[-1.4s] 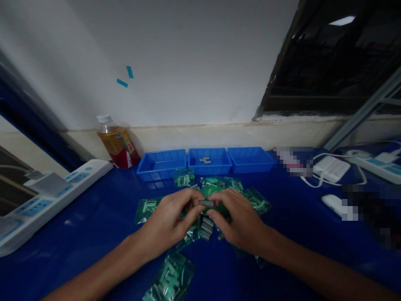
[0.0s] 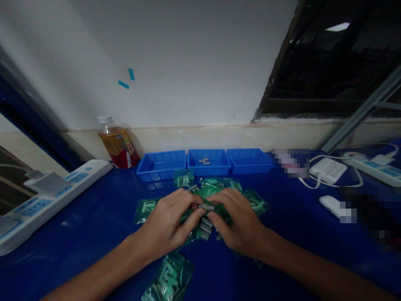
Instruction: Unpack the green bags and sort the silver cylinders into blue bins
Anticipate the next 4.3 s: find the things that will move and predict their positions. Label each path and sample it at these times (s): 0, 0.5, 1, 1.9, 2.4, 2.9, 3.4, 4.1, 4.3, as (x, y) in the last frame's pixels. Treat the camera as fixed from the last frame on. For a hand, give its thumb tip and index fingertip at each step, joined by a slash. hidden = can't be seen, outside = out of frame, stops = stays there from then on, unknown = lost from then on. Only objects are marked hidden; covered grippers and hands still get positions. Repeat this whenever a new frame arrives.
silver cylinder: (206, 207) (208, 203) (209, 204) (212, 158) hidden hidden hidden hidden hidden
left hand: (201, 211)/(203, 209) (195, 201)/(188, 208) (200, 212)/(202, 198) (187, 197)/(177, 203) (184, 203)/(176, 202) (180, 199)/(176, 199) (181, 199)/(176, 200) (174, 207)/(171, 209) (174, 208)/(171, 210)
right hand: (210, 213)/(208, 206) (211, 209)/(210, 207) (216, 203)/(214, 212) (214, 162)/(215, 159) (211, 156)/(209, 156) (202, 157)/(201, 157) (208, 160)/(204, 162) (201, 160)/(192, 159) (204, 157)/(201, 156)

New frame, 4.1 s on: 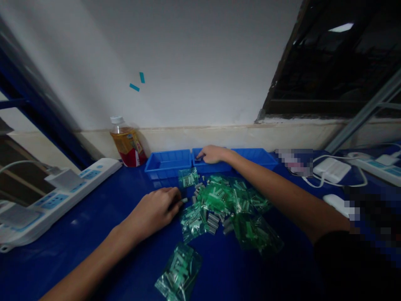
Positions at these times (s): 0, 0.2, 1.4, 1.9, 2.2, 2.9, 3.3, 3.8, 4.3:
silver cylinder: (184, 201) (184, 202) (185, 201) (193, 193) (216, 209) (212, 210) (213, 158) hidden hidden
left hand: (182, 202)/(179, 205) (182, 203)/(178, 206) (182, 202)/(179, 205) (193, 197)/(190, 199) (214, 209)/(212, 208) (210, 209)/(207, 218) (198, 205)/(195, 202) (193, 209)/(191, 206) (189, 202)/(197, 196)
right hand: (206, 159)/(198, 158) (209, 156)/(206, 155) (209, 159)/(204, 161) (211, 180)/(208, 175) (223, 214)/(222, 212) (216, 217)/(213, 211) (217, 162)/(216, 161) (212, 155)/(211, 154) (210, 155)/(216, 156)

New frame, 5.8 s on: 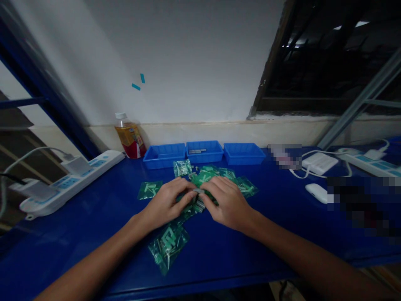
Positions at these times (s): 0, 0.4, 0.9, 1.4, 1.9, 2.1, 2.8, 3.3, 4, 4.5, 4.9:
green bag of cylinders: (190, 210) (190, 210) (190, 210) (190, 210) (190, 210) (190, 210) (190, 210) (190, 210) (178, 199) (177, 173) (193, 190)
silver cylinder: (199, 191) (196, 180) (205, 150) hidden hidden hidden hidden hidden hidden hidden hidden
silver cylinder: hidden hidden (184, 186) (184, 185) (184, 176) (192, 184) (190, 185) hidden hidden hidden hidden
left hand: (195, 194)/(198, 191) (192, 185)/(195, 182) (181, 187)/(186, 185) (182, 187)/(185, 183) (181, 178)/(183, 179) (186, 184)/(190, 186) (185, 186)/(188, 185) (189, 195)/(192, 190) (182, 186)/(188, 179) (174, 178)/(173, 179) (200, 219)/(206, 222)
right hand: (202, 194)/(201, 193) (198, 186)/(196, 182) (207, 151)/(208, 150) (205, 152)/(205, 149) (197, 156)/(198, 153) (195, 187)/(193, 185) (192, 188)/(192, 187) (211, 149)/(212, 145) (211, 150)/(206, 139) (195, 158)/(198, 165) (197, 189)/(202, 199)

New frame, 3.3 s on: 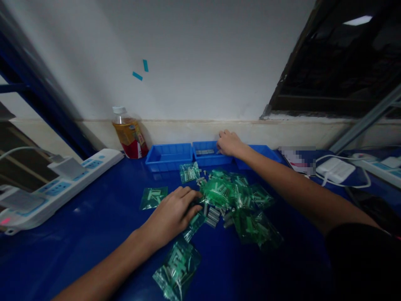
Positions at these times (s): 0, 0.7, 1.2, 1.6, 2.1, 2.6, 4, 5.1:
green bag of cylinders: (194, 225) (191, 216) (189, 185) (210, 207) (200, 180) (176, 158) stops
small green bag of cylinders: (190, 172) (190, 172) (190, 172) (190, 172) (190, 172) (190, 172) (221, 194) (217, 191)
left hand: (200, 206)/(202, 199) (193, 196)/(200, 189) (185, 189)/(184, 191) (219, 243)/(227, 248) (199, 185)/(197, 192) (184, 170)/(182, 162) (215, 196)/(218, 194) (187, 162)/(185, 155)
right hand: (220, 150)/(220, 146) (218, 151)/(214, 139) (210, 165)/(211, 172) (215, 205)/(221, 217) (219, 210)/(211, 204) (220, 217)/(216, 209) (235, 196)/(230, 193) (236, 164)/(239, 152)

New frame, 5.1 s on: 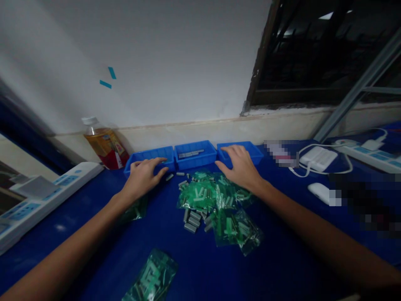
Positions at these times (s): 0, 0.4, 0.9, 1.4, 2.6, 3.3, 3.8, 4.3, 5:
blue plastic bin: (241, 154) (233, 150) (241, 157) stops
silver cylinder: (170, 177) (170, 179) (170, 182) (171, 184) (208, 157) hidden hidden hidden hidden
silver cylinder: (180, 174) (180, 174) (180, 174) (180, 174) hidden (180, 180) (197, 204) (209, 156) hidden
silver cylinder: hidden hidden hidden hidden hidden hidden hidden (191, 199) (195, 210)
left hand: (167, 169)/(166, 161) (178, 165)/(178, 154) (173, 171)/(175, 163) (169, 188)/(167, 187) (176, 184)/(179, 182) (176, 186)/(178, 184) (191, 205)/(192, 204) (189, 203)/(193, 200) (193, 213)/(197, 212)
right hand: (216, 165)/(218, 152) (210, 158)/(210, 149) (219, 168)/(218, 157) (204, 195)/(200, 188) (209, 158)/(210, 155) (199, 163)/(202, 161) (199, 207)/(198, 203) (209, 160)/(208, 160) (210, 158)/(206, 158)

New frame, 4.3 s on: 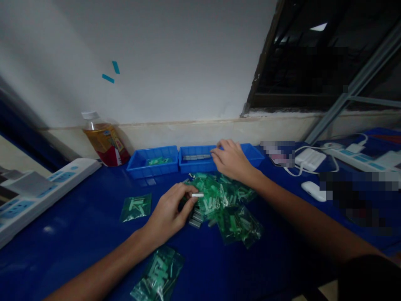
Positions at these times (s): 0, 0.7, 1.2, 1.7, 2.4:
silver cylinder: (197, 195) (202, 206) (202, 207) (202, 206) (196, 196)
left hand: (196, 199)/(199, 196) (200, 209)/(204, 207) (200, 209)/(203, 208) (200, 210)/(203, 209) (193, 198)/(196, 201)
right hand: (214, 158)/(212, 158) (212, 156)/(208, 157) (210, 158)/(208, 153) (208, 158)/(207, 156) (203, 206)/(199, 197)

